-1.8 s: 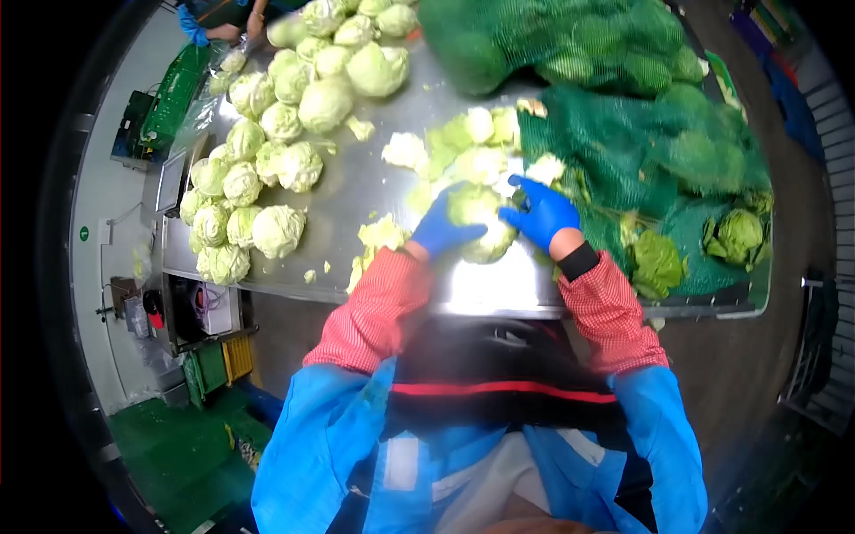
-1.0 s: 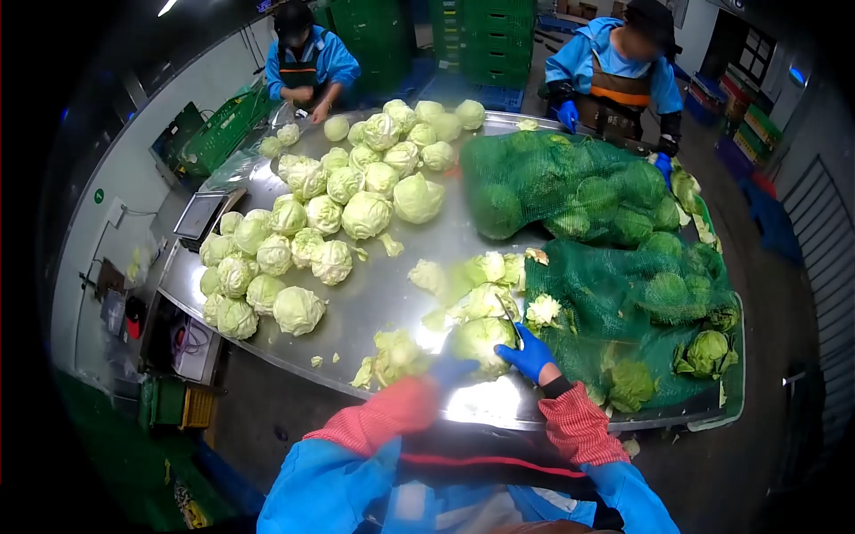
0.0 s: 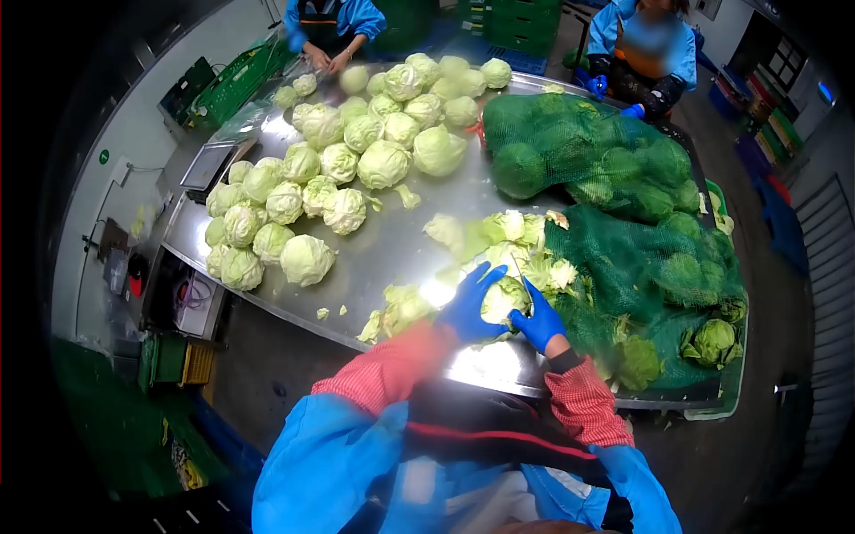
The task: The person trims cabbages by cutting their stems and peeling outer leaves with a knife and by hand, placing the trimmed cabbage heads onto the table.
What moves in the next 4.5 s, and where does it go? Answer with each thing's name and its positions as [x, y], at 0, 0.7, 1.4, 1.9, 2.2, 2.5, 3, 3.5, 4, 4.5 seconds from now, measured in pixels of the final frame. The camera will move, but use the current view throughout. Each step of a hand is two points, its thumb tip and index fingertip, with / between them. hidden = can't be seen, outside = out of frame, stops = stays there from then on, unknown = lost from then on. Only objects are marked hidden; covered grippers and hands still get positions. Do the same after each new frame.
large pale green cabbage: [500, 303] [498, 303] [497, 306] [488, 295] [496, 307] [499, 309] [511, 311] [480, 315] [479, 315] [492, 315]
knife: [521, 278] [519, 298] [542, 278] [545, 294] [509, 273] [530, 293] [550, 293] [533, 302] [510, 296] [505, 283]
left hand: [505, 325]/[497, 271] [513, 302]/[476, 257] [502, 310]/[477, 257] [482, 289]/[452, 270] [488, 318]/[496, 268] [505, 315]/[495, 268] [523, 317]/[509, 271] [474, 329]/[468, 279] [486, 326]/[471, 280] [489, 337]/[490, 282]
right hand: [512, 313]/[526, 280] [531, 323]/[534, 319] [537, 294]/[545, 285] [527, 315]/[549, 293] [508, 317]/[523, 276] [533, 316]/[538, 303] [543, 307]/[554, 302] [517, 311]/[532, 303] [508, 310]/[514, 299] [499, 320]/[521, 293]

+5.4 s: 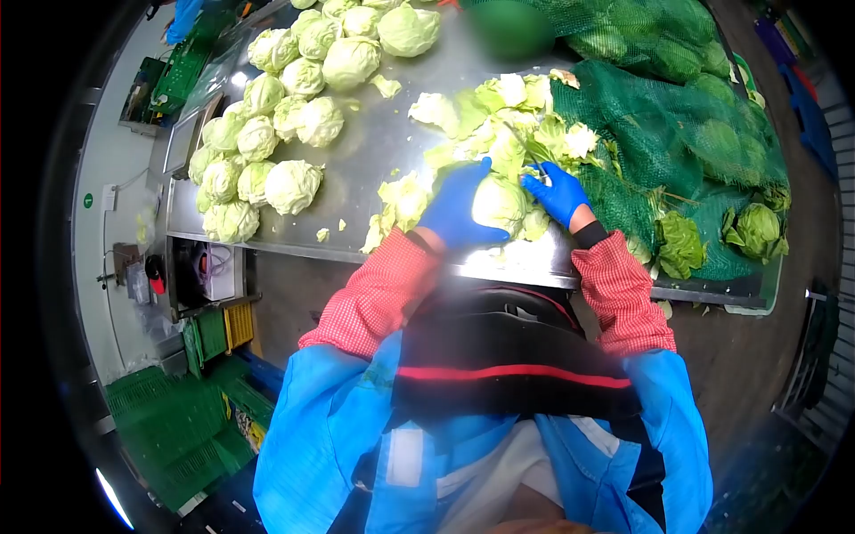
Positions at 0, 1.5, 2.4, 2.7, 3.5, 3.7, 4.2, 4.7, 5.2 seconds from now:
large pale green cabbage: [493, 207] [497, 173] [523, 150] [530, 165] [493, 152] [489, 151] [505, 172] [503, 166] [496, 157]
knife: [530, 158] [532, 147] [549, 140] [560, 133] [503, 121] [555, 157] [555, 142] [509, 133] [555, 143]
left hand: [501, 233]/[488, 161] [501, 192]/[477, 132] [549, 182]/[510, 111] [535, 194]/[509, 121] [474, 138]/[457, 112] [462, 135]/[457, 113] [487, 146]/[489, 134] [471, 134]/[503, 140] [443, 134]/[490, 139]
right hand: [523, 181]/[533, 169] [524, 182]/[539, 149] [548, 162]/[564, 155] [553, 148]/[566, 139] [514, 163]/[519, 125] [547, 168]/[551, 148] [550, 171]/[550, 146] [509, 193]/[543, 114] [533, 177]/[558, 140]

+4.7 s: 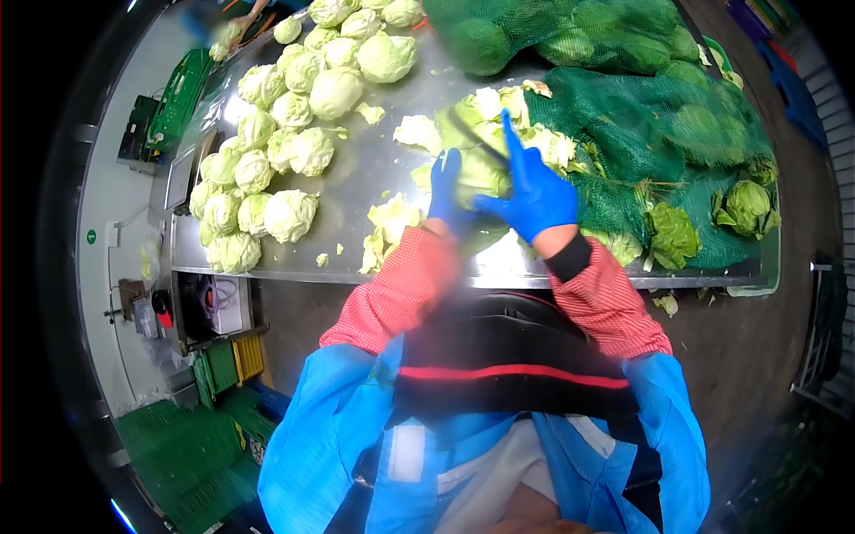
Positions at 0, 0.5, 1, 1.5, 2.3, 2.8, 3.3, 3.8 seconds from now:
large pale green cabbage: [481, 176] [474, 168] [477, 178] [487, 182] [488, 180] [473, 199] [487, 183] [464, 194]
knife: [481, 143] [527, 147] [529, 171] [538, 179] [538, 180] [506, 193] [517, 165] [498, 143]
left hand: [449, 150]/[482, 152] [421, 152]/[468, 152] [433, 159]/[482, 157] [437, 157]/[497, 161] [455, 168]/[488, 153] [488, 222]/[442, 162] [503, 203]/[457, 153] [466, 222]/[436, 157]
right hand: [488, 200]/[510, 121] [508, 182]/[530, 145] [521, 189]/[528, 168] [505, 200]/[530, 136] [514, 189]/[533, 145] [516, 206]/[518, 202] [527, 185]/[529, 182] [501, 170]/[510, 160]

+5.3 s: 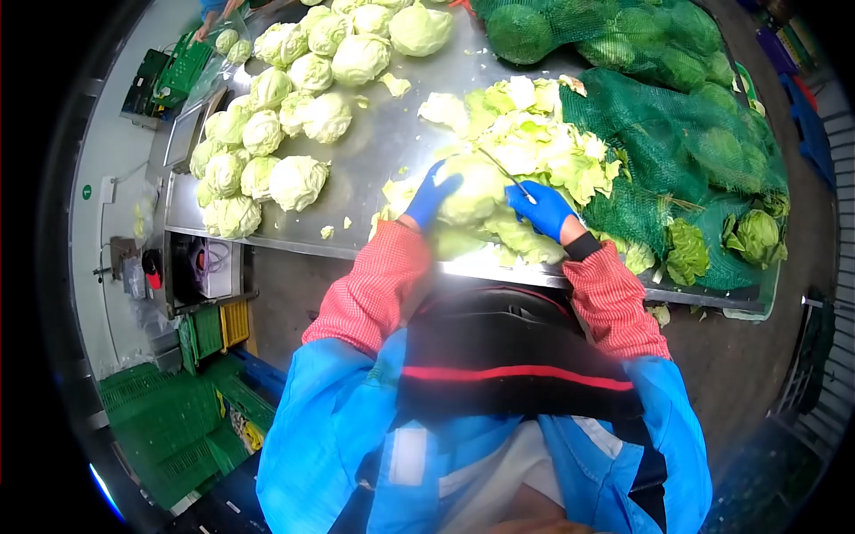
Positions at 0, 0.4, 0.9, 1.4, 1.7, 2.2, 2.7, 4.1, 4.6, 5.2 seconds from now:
large pale green cabbage: [470, 190] [509, 167] [506, 182] [520, 180] [510, 189] [474, 165] [508, 176] [548, 194] [539, 192] [539, 190]
knife: [508, 175] [557, 191] [530, 175] [557, 168] [537, 143] [588, 166] [533, 152] [683, 144] [645, 139] [576, 151]
left hand: [461, 172]/[462, 157] [477, 200]/[457, 138] [526, 193]/[496, 150] [530, 199]/[501, 150] [522, 209]/[497, 152] [441, 155]/[488, 151] [465, 140]/[506, 146] [578, 213]/[568, 172] [557, 209]/[544, 167] [493, 168]/[526, 171]
right hand: [507, 198]/[513, 190] [550, 151]/[525, 161] [547, 202]/[554, 200] [558, 182]/[564, 189] [535, 172]/[554, 167] [572, 180]/[589, 173] [516, 201]/[545, 162] [659, 159]/[652, 135] [614, 162]/[624, 145] [574, 176]/[564, 181]

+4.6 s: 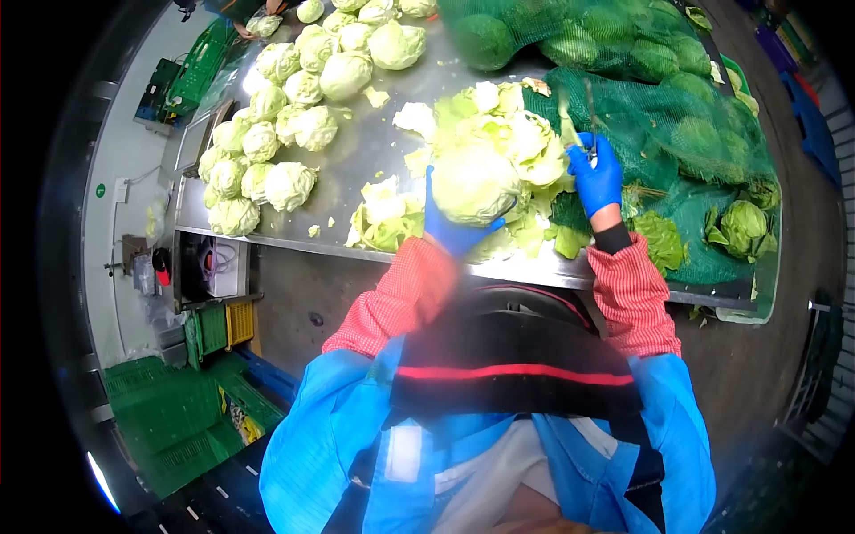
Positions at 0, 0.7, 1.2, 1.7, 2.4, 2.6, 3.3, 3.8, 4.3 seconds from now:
large pale green cabbage: [474, 183] [473, 180] [333, 128] [304, 91] stops
knife: [590, 127] [515, 144] [462, 124] [475, 187] [741, 211] [731, 215] [728, 193] [539, 155] [520, 157]
leafy green cabbage: hidden hidden hidden hidden [700, 146] [700, 146] [713, 162] [501, 140] [493, 151]
left hand: [495, 198]/[487, 161] [429, 163]/[470, 166] [304, 121]/[339, 103] [299, 104]/[290, 98] [690, 177]/[691, 177] [688, 179]/[684, 167] [691, 127]/[709, 156] [503, 152]/[492, 100] [503, 176]/[478, 123]
right hand: [557, 152]/[572, 136] [513, 167]/[507, 174] [453, 157]/[450, 157] [462, 190]/[464, 188] [720, 211]/[714, 198] [722, 216]/[715, 208] [712, 198]/[724, 190] [554, 188]/[552, 171] [527, 178]/[530, 177]

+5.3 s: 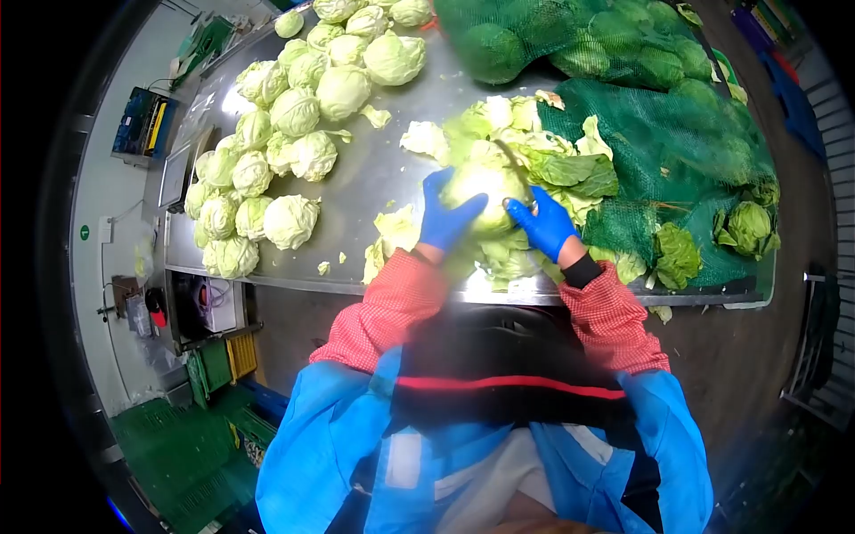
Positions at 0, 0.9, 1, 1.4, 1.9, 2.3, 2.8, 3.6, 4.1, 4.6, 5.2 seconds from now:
knife: [517, 171] [552, 168] [540, 157] [516, 172] [519, 174] [492, 188] [495, 191] [570, 149] [495, 189] [499, 190] [501, 173]
leafy green cabbage: [482, 199] [462, 186] [469, 191] [485, 195] [465, 199] [467, 208] [470, 211] [443, 210] [471, 213] [480, 199] [479, 214]
left hand: [486, 197]/[453, 175] [438, 184]/[464, 191] [453, 188]/[460, 199] [483, 208]/[478, 151] [459, 207]/[436, 176] [467, 214]/[458, 169] [476, 216]/[462, 172] [409, 180]/[457, 185] [475, 231]/[471, 174] [503, 213]/[461, 164] [492, 237]/[465, 180]
right hand: [504, 203]/[520, 195] [548, 182]/[548, 162] [521, 184]/[540, 152] [501, 200]/[512, 170] [513, 191]/[524, 189] [476, 225]/[503, 178] [499, 223]/[510, 185] [543, 163]/[563, 137] [490, 205]/[502, 177] [518, 216]/[523, 216] [495, 184]/[510, 175]

